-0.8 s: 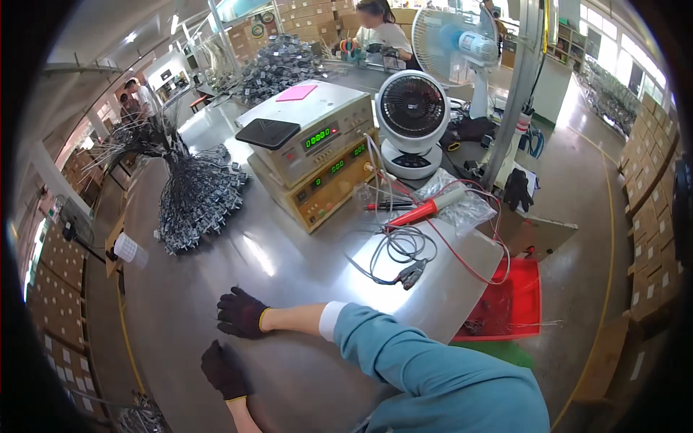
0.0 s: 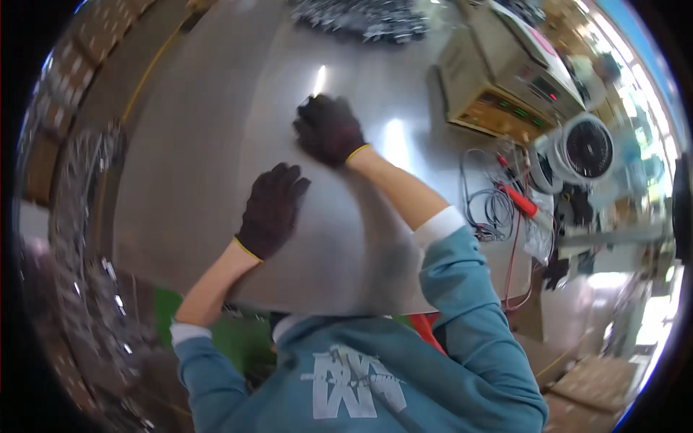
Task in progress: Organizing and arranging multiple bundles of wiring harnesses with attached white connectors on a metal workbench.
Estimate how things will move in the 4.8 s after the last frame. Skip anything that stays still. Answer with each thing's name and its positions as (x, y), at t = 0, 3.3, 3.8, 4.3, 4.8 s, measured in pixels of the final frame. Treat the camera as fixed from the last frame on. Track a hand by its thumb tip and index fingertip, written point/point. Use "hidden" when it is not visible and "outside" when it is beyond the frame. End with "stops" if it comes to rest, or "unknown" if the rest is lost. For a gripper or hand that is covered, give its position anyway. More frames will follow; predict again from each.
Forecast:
bundle of black wire harnesses with white connectors: hidden (228, 373) (197, 405) (166, 420) (204, 243)
left hand: (294, 201)/(304, 181) (175, 374)/(181, 367) (95, 393)/(92, 387) unknown
right hand: (302, 130)/(305, 121) (120, 246)/(127, 227) (194, 306)/(164, 285) (175, 370)/(133, 353) (239, 179)/(231, 175)

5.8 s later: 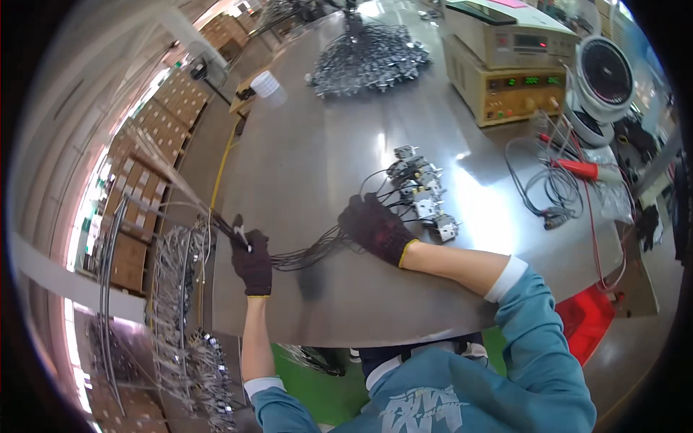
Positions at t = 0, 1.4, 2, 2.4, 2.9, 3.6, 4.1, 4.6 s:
bundle of black wire harnesses with white connectors: (330, 238) (384, 185) (385, 183) (365, 201) (358, 204) stops
left hand: (251, 233)/(239, 222) (395, 196)/(379, 167) (393, 196)/(376, 168) (374, 211)/(365, 178) (363, 214)/(360, 180) stops
right hand: (349, 229)/(347, 224) (462, 172)/(454, 140) (450, 162)/(448, 148) (449, 202)/(454, 188) (413, 224)/(419, 200) (416, 251)/(411, 237) (436, 262)/(414, 237) (453, 238)/(442, 208)

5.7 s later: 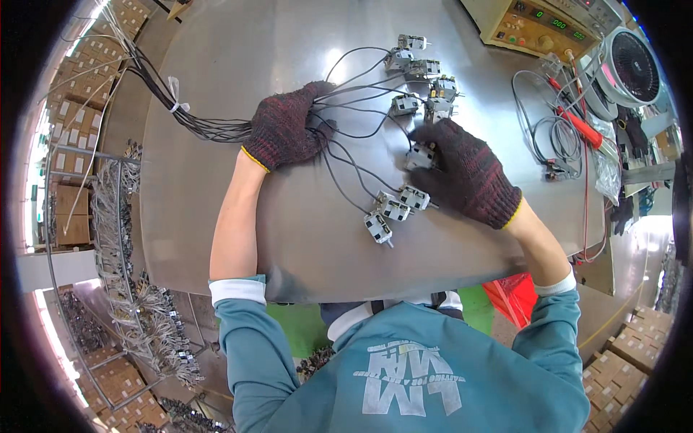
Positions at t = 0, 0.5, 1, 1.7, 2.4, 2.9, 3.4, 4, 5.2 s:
bundle of black wire harnesses with white connectors: (323, 121) (327, 120) (327, 121) (328, 124) (329, 125) (323, 125) (325, 126) (343, 115) (352, 117)
left hand: (328, 125)/(323, 89) (329, 133)/(326, 96) (327, 129)/(329, 95) (329, 135)/(328, 102) (326, 134)/(329, 105) (328, 134)/(328, 104) (325, 134)/(331, 104) (337, 128)/(343, 102) (345, 128)/(349, 104)
right hand: (412, 176)/(418, 138) (450, 172)/(438, 138) (440, 164)/(433, 133) (408, 139)/(406, 110) (452, 141)/(457, 117) (434, 124)/(430, 104) (436, 148)/(441, 145) (452, 68)/(439, 55) (427, 88)/(426, 80)

